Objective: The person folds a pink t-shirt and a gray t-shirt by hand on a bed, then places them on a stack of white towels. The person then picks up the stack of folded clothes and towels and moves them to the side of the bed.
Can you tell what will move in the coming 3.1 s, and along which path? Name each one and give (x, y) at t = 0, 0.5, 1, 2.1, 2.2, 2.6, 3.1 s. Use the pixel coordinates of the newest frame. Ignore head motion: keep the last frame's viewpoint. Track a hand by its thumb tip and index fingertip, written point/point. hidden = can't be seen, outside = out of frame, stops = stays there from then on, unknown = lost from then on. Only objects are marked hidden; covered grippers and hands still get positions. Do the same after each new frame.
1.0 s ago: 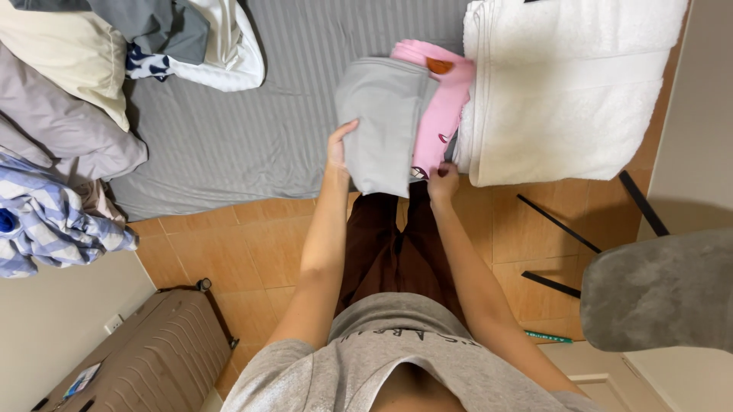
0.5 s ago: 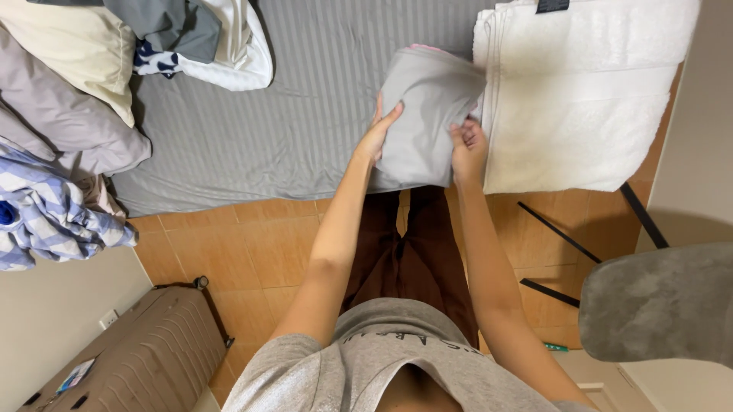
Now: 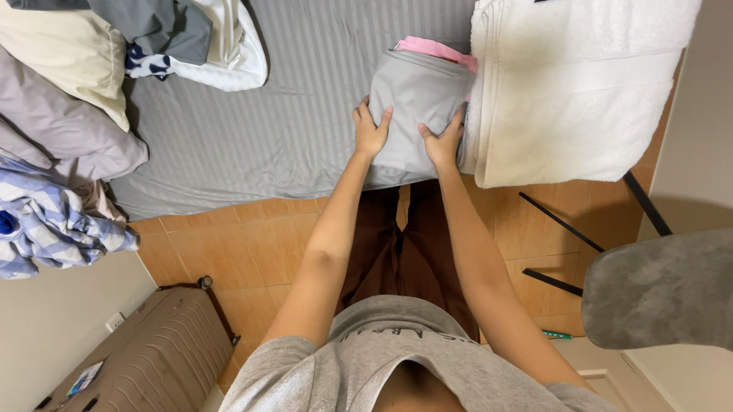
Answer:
folded gray t-shirt: (417, 112) (418, 107) (424, 127) (424, 127) (424, 127) (424, 127) (389, 140)
folded pink t-shirt: (438, 50) (438, 50) (438, 50) (438, 50) (438, 50) (438, 50) (408, 77)
stack of folded white towels: (575, 89) (575, 89) (578, 90) (586, 85) (587, 80) (592, 85) (592, 85)
left hand: (392, 111)/(366, 97) (395, 119)/(376, 106) (523, 108)/(501, 81) (540, 86)/(487, 86) (534, 86)/(492, 85) (361, 142)/(350, 144) (359, 130)/(349, 126)
right hand: (420, 125)/(464, 103) (437, 127)/(459, 94) (600, 84)/(679, 69) (651, 82)/(658, 77) (644, 79)/(647, 66) (533, 128)/(549, 102) (401, 131)/(414, 98)

